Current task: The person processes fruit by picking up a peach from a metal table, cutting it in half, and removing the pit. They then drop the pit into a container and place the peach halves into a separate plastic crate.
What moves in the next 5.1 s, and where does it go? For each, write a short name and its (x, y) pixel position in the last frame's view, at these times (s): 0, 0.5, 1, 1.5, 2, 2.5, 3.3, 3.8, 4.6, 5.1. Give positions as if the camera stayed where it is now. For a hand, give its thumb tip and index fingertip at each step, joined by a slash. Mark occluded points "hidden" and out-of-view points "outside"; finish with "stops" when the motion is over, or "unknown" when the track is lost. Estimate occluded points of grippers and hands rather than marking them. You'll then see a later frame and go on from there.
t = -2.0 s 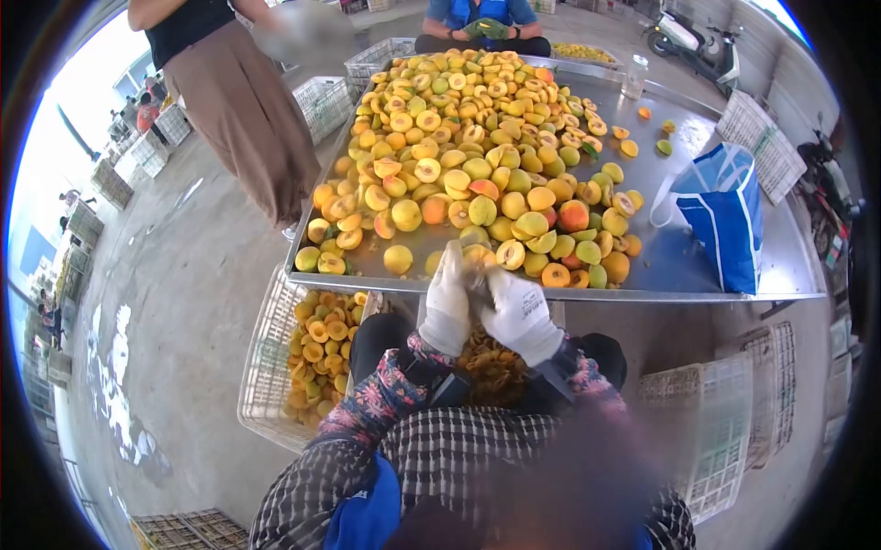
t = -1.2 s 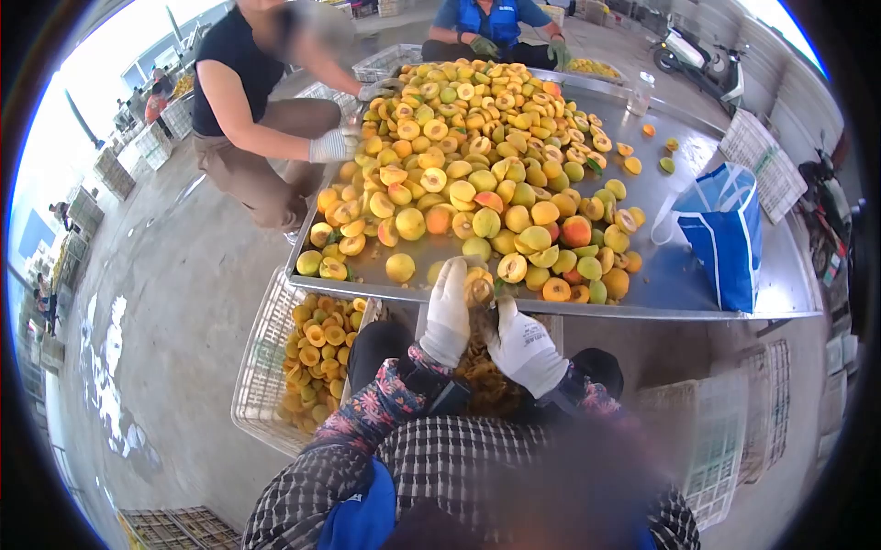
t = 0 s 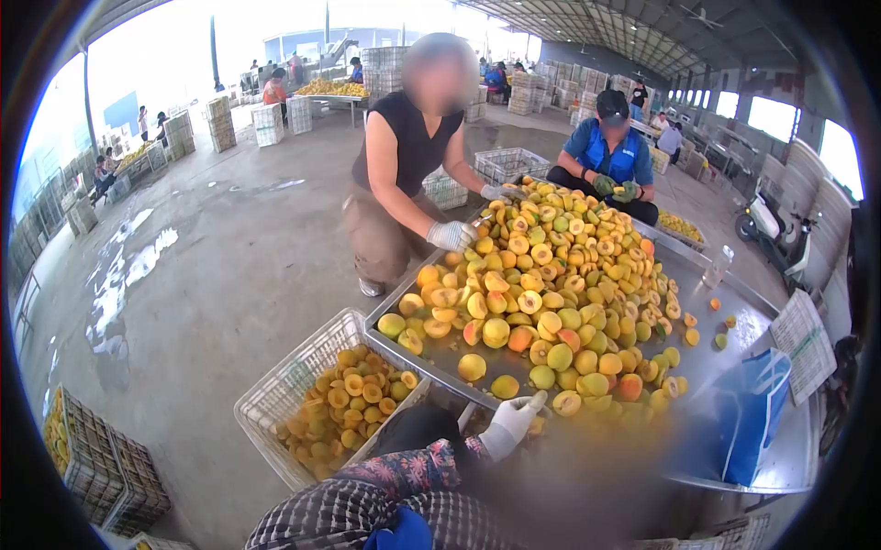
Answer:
metal pitting tool: hidden (535, 449) (528, 446) (533, 462) (543, 464) (523, 473) (529, 433) (550, 443) (548, 412) (540, 428)
yellow peach half: (471, 367) (471, 367) (471, 367) (471, 367) (471, 367) (471, 367) (497, 366) hidden hidden hidden
golden peach half: (505, 386) (505, 386) (505, 386) (505, 386) (505, 386) (505, 386) (505, 386) (505, 386) (535, 392) (539, 409)
left hand: (542, 397)/(546, 415) (542, 394)/(549, 423) (542, 393)/(544, 420) (551, 401)/(556, 429) (538, 401)/(545, 423) (441, 381)/(431, 361) (487, 337)/(511, 346) (459, 363)/(444, 352) (529, 374)/(548, 372) (538, 372)/(552, 398)
right hand: (518, 454)/(526, 441) (523, 458)/(533, 444) (524, 451)/(518, 455) (542, 453)/(532, 468) (554, 470)/(536, 483) (524, 488)/(520, 493) (525, 453)/(526, 450) (543, 458)/(544, 458) (541, 434)/(549, 426) (530, 443)/(542, 425)

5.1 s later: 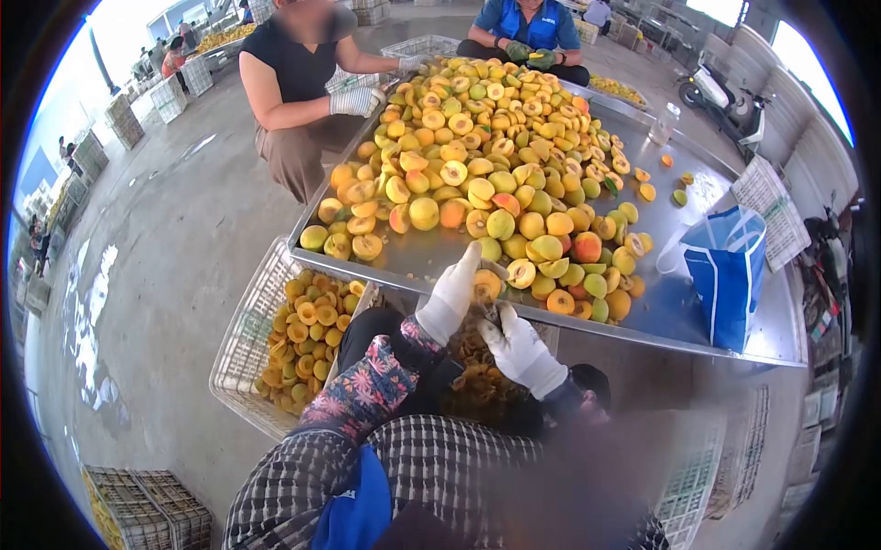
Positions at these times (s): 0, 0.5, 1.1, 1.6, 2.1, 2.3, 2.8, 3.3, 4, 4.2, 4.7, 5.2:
metal pitting tool: (490, 308) (495, 313) (507, 329) (501, 359) (504, 350) (512, 309) (497, 293) (485, 310) (479, 324) (481, 331) (481, 321) (502, 358)
golden peach half: (485, 286) (489, 291) (494, 302) hidden hidden hidden hidden hidden hidden hidden hidden hidden
green-skinned peach half: (489, 249) (489, 249) (489, 249) (489, 249) (482, 254) (480, 271) (484, 282) (477, 295) (474, 305) (478, 310) (480, 309) (412, 269)
left hand: (470, 244)/(496, 270) (476, 246)/(499, 274) (490, 258)/(507, 286) (427, 253)/(416, 232) (499, 242)/(488, 227) (479, 243)/(497, 250) (473, 255)/(494, 260) (468, 252)/(491, 273) (471, 267)/(487, 290) (489, 277)/(493, 305) (488, 270)/(496, 303) (417, 248)/(420, 258)
right hand: (483, 327)/(491, 304) (490, 317)/(484, 326) (516, 342)/(504, 360) (502, 373)/(507, 382) (505, 361)/(505, 370) (511, 329)/(512, 327) (489, 311)/(498, 300) (480, 321)/(488, 307) (473, 333)/(474, 323) (473, 340)/(472, 326) (482, 329)/(472, 345) (504, 371)/(495, 378)

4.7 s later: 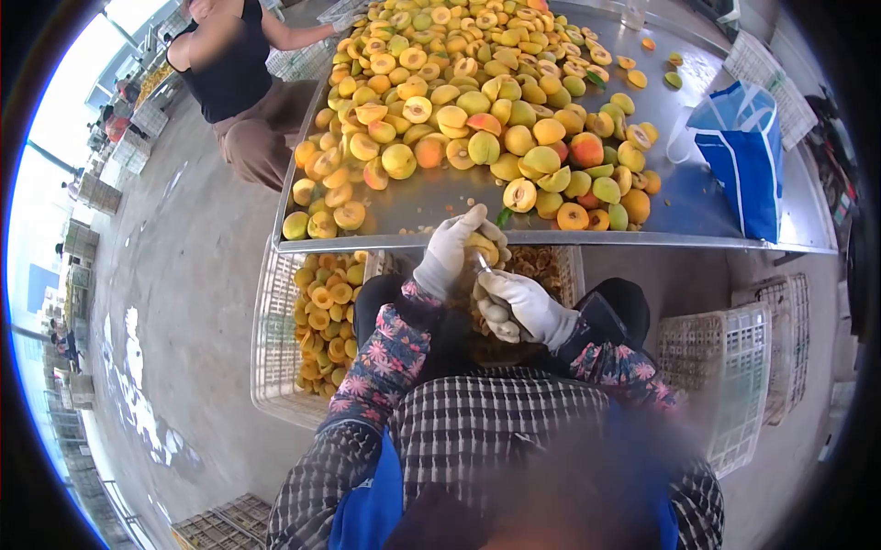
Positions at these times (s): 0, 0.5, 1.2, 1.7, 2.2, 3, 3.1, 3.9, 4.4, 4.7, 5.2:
metal pitting tool: (483, 265) (519, 298) (518, 305) (522, 287) (497, 233) (490, 256) (490, 245) (485, 263) (489, 267) (479, 267) (491, 271)
green-skinned peach half: (482, 249) (396, 226) hidden hidden hidden hidden hidden hidden hidden hidden hidden
red-blushed peach half: (374, 173) (374, 173) (372, 168) (389, 185) (461, 212) (472, 233) (467, 229) (472, 241) (474, 243) (470, 243) (484, 245)
left hand: (476, 205)/(495, 240) (391, 204)/(400, 213) (379, 174)/(360, 161) (365, 171)/(382, 161) (438, 191)/(453, 181) (443, 197)/(475, 202) (423, 204)/(463, 199) (444, 210)/(473, 222) (447, 210)/(472, 224) (444, 217)/(470, 227) (471, 208)/(495, 232)
right hand: (486, 274)/(480, 295) (524, 313)/(517, 322) (526, 326)/(530, 289) (533, 304)/(536, 260) (500, 260)/(509, 229) (491, 277)/(492, 254) (487, 272)/(488, 251) (483, 280)/(483, 262) (488, 284)/(490, 263) (478, 284)/(481, 266) (489, 288)/(495, 270)

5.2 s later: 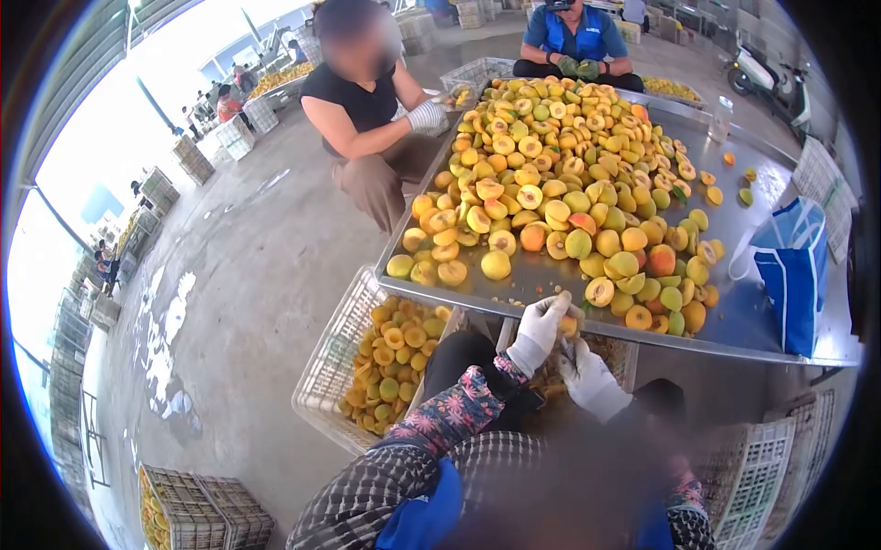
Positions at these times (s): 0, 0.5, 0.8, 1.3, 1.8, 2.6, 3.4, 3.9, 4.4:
metal pitting tool: (566, 348) (572, 349) (576, 342) (586, 381) hidden hidden hidden (570, 390) (577, 336)
red-blushed peach half: (566, 324) (567, 333) (566, 327) (476, 299) hidden hidden hidden hidden hidden
round yellow peach half: (496, 265) (496, 265) (496, 265) (496, 265) (498, 263) (497, 267) (497, 268) (498, 258) (541, 291)
left hand: (564, 292)/(577, 315) (571, 296)/(577, 318) (563, 288)/(573, 306) (480, 282)/(481, 286) (511, 269)/(498, 247) (509, 275)/(498, 254) (507, 277)/(500, 256) (479, 249)/(496, 232) (527, 261)/(541, 261)
right hand: (561, 361)/(569, 348) (565, 357)/(560, 367) (573, 356)/(565, 369) (589, 396)/(591, 379) (570, 412)/(576, 403) (566, 416)/(571, 404) (566, 412)/(570, 403) (570, 398)/(575, 387) (581, 353)/(585, 324)

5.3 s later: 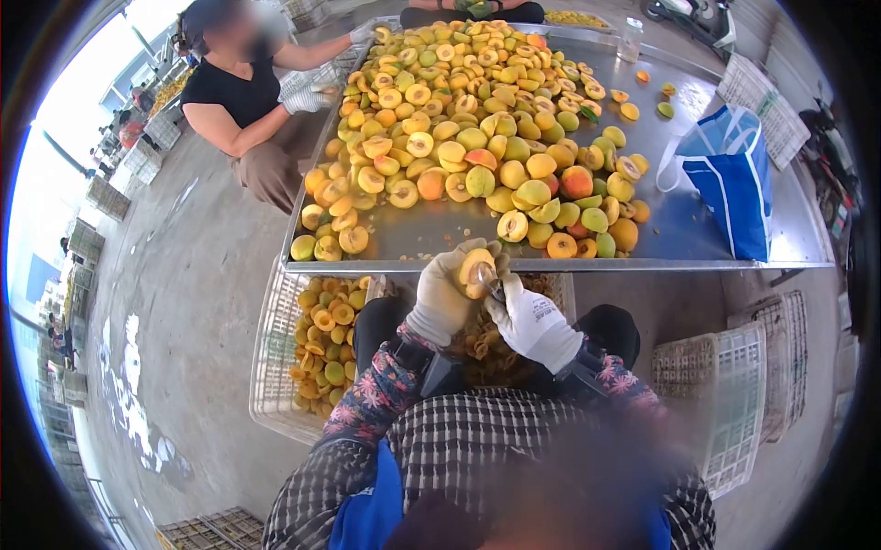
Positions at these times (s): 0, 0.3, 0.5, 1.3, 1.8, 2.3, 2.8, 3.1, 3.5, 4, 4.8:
metal pitting tool: (490, 282) (487, 288) (485, 280) (483, 284) (484, 288) (489, 296) (487, 285) (486, 289) (490, 289) (497, 297) (508, 302)
round yellow peach half: (476, 271) (472, 274) (468, 268) (470, 264) (472, 267) (477, 277) (478, 268) (480, 270) (488, 276) (498, 284) (508, 278)
left hand: (455, 241)/(480, 238) (445, 242)/(469, 250) (442, 241)/(466, 247) (440, 237)/(466, 239) (446, 244)/(468, 246) (460, 243)/(479, 255) (452, 234)/(480, 244) (467, 231)/(489, 251) (484, 243)/(493, 263) (496, 254)/(503, 273) (504, 240)/(514, 259)
right hand: (494, 304)/(502, 282) (489, 310)/(498, 287) (483, 298)/(498, 280) (481, 296)/(489, 274) (480, 303)/(490, 281) (483, 315)/(491, 300) (486, 306)/(491, 295) (482, 303)/(489, 299) (486, 301)/(484, 312) (493, 309)/(493, 319) (501, 316)/(501, 324)

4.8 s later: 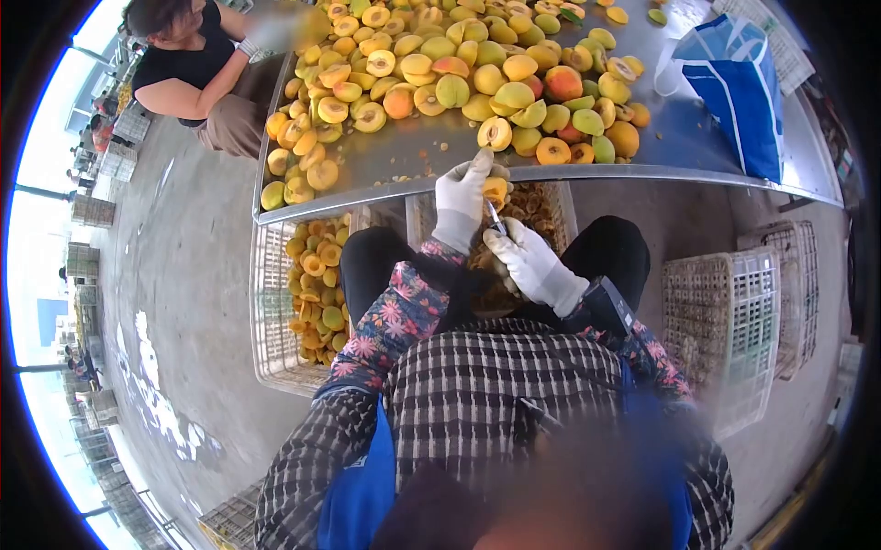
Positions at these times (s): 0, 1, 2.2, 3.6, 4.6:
metal pitting tool: (496, 219) (507, 254) (441, 176) (454, 194) (496, 263)
pale yellow peach half: (369, 117) (367, 116) (424, 164) (446, 161) hidden
left hand: (482, 147)/(497, 168) (371, 117)/(359, 109) (384, 142)/(410, 131) (409, 136)/(440, 136) (327, 196)/(318, 189)
right hand: (488, 235)/(490, 244) (513, 270)/(512, 246) (446, 204)/(457, 183) (446, 212)/(455, 199) (505, 277)/(504, 247)

